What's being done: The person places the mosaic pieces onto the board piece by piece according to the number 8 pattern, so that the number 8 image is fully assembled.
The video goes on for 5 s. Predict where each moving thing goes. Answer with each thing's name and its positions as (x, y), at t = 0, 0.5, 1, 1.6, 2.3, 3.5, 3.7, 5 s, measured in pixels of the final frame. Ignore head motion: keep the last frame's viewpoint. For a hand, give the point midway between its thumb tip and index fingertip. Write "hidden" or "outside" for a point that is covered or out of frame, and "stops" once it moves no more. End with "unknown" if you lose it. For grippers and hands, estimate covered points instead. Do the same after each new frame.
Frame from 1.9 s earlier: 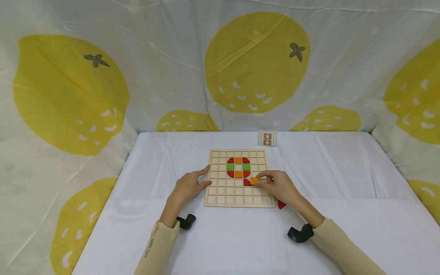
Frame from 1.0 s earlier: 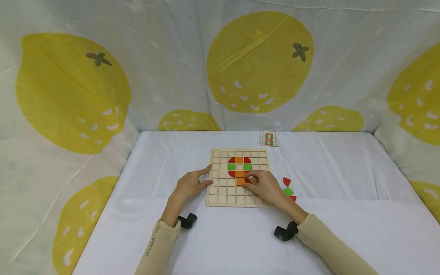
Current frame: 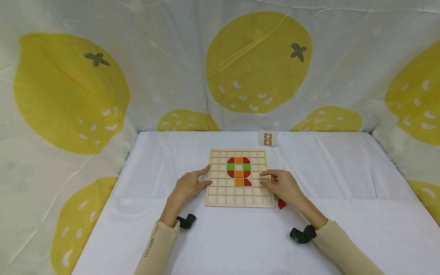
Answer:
green square tile: (287, 191) (287, 191) (287, 191) (286, 190) (289, 186) (256, 191) (252, 191) (248, 190)
right hand: (256, 180) (284, 180) (286, 183) (284, 192) (287, 188) (252, 193) (248, 193) (245, 192)

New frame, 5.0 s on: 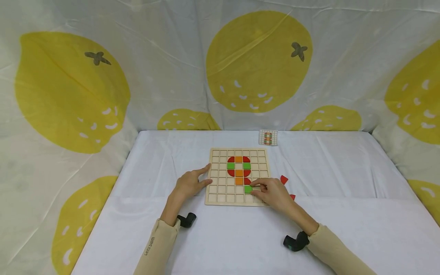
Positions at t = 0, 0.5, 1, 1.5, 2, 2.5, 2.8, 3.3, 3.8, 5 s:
red quarter-circle tile: (293, 197) (293, 197) (293, 197) (291, 198) (295, 193) (297, 193) (298, 193) (300, 191) (299, 193) (251, 197)
right hand: (245, 191) (254, 187) (283, 191) (288, 200) (291, 195) (293, 196) (293, 196) (297, 195) (295, 196) (246, 199)

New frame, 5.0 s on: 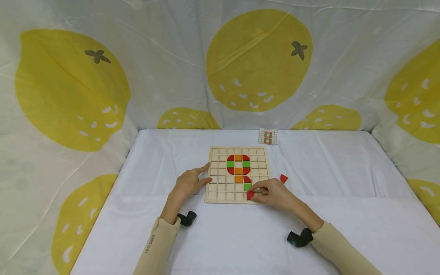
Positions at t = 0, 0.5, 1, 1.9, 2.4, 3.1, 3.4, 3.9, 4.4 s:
orange square tile: hidden hidden hidden hidden hidden (289, 187) (288, 187) (279, 185) (250, 193)
right hand: (246, 198) (245, 198) (247, 196) (281, 192) (278, 193) (288, 189) (288, 189) (277, 188) (249, 195)

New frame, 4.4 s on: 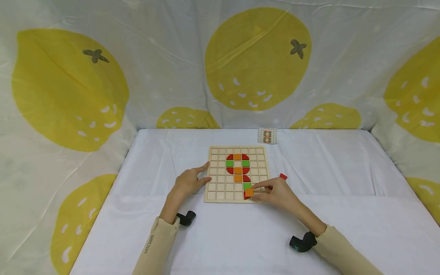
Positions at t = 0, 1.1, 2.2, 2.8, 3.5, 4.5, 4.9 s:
orange square tile: (249, 192) (239, 195) stops
red quarter-circle tile: (283, 176) (283, 176) (283, 176) (282, 178) (279, 179) (258, 176) (239, 178)
right hand: (248, 195) (235, 196) (283, 181) (283, 181) (279, 180) (256, 177) (238, 179)

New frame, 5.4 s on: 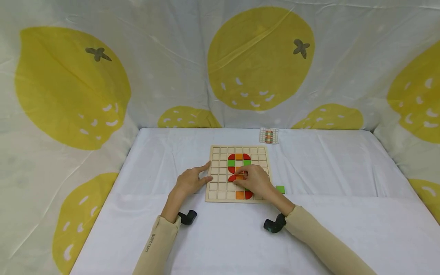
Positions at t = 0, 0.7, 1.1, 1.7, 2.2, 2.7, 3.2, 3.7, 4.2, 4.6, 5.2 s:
green square tile: (280, 189) (280, 189) (280, 189) (280, 189) (280, 189) (280, 187) (280, 185) (260, 183) (235, 186) (234, 187) (231, 186)
right hand: (229, 179) (228, 179) (232, 178) (269, 180) (280, 187) (279, 188) (280, 187) (258, 186) (234, 188) (231, 188) (228, 186)

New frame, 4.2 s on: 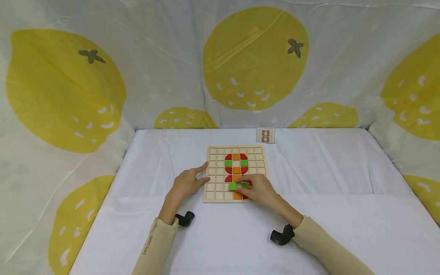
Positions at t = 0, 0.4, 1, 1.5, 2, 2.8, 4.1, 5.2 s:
red quarter-circle tile: (279, 199) (279, 199) (279, 199) (279, 199) (279, 199) (278, 195) (277, 188) (230, 197)
right hand: (231, 188) (228, 188) (225, 187) (261, 186) (277, 199) (276, 197) (275, 192) (228, 199)

